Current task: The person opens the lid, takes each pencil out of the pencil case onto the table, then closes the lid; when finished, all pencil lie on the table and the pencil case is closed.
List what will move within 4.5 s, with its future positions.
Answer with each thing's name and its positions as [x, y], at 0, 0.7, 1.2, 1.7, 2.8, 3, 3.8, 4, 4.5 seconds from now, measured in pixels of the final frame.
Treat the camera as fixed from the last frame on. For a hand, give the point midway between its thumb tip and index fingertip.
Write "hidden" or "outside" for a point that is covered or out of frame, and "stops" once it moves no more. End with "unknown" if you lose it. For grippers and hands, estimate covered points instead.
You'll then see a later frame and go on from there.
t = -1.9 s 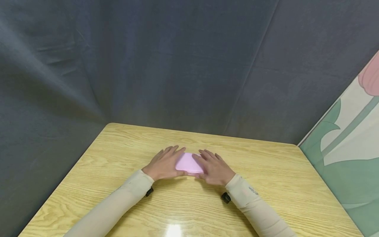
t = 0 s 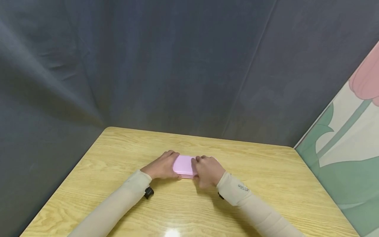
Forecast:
pink pencil case: [193, 167] [194, 166] [195, 161] [195, 158] stops
red pencil: hidden hidden hidden hidden hidden hidden [194, 161] [194, 161] [205, 148]
right hand: [200, 171] [215, 164] [221, 153] [222, 151] [209, 157] [206, 162] [205, 164] [206, 164] [217, 156]

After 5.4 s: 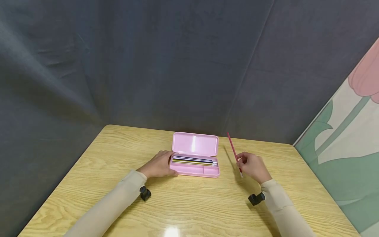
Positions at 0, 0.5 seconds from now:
red pencil: [235, 155] [233, 166]

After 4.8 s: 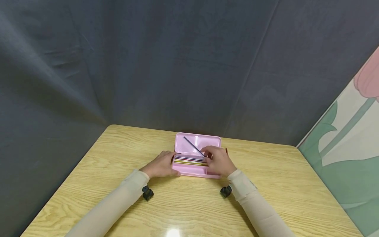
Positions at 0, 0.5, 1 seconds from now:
dark blue pencil: [199, 151] [212, 140] [231, 143]
right hand: [207, 156] [219, 146] [236, 145]

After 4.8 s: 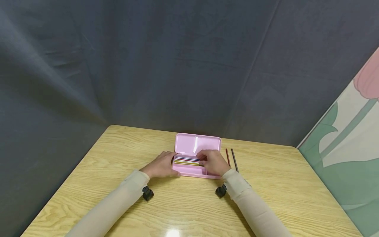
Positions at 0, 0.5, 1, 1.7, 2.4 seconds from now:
yellow pencil: hidden hidden [194, 162] [209, 152] [231, 147]
right hand: [202, 161] [200, 162] [202, 162] [215, 154] [236, 147]

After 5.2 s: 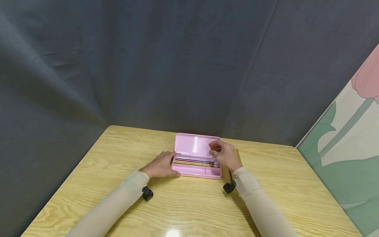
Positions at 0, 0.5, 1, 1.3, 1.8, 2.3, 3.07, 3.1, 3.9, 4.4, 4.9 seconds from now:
dark blue pencil: hidden hidden hidden hidden hidden [195, 161] [196, 159] [196, 158] [216, 149] [238, 150] [250, 161]
right hand: [214, 149] [204, 157] [201, 161] [200, 162] [201, 162] [201, 162] [201, 160] [202, 160] [218, 146] [241, 146] [254, 157]

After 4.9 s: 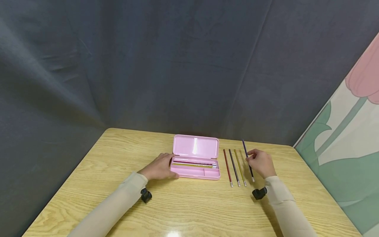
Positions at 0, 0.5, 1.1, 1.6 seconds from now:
dark blue pencil: [248, 161] [247, 167] stops
right hand: [253, 157] [250, 163] [249, 164] [248, 148]

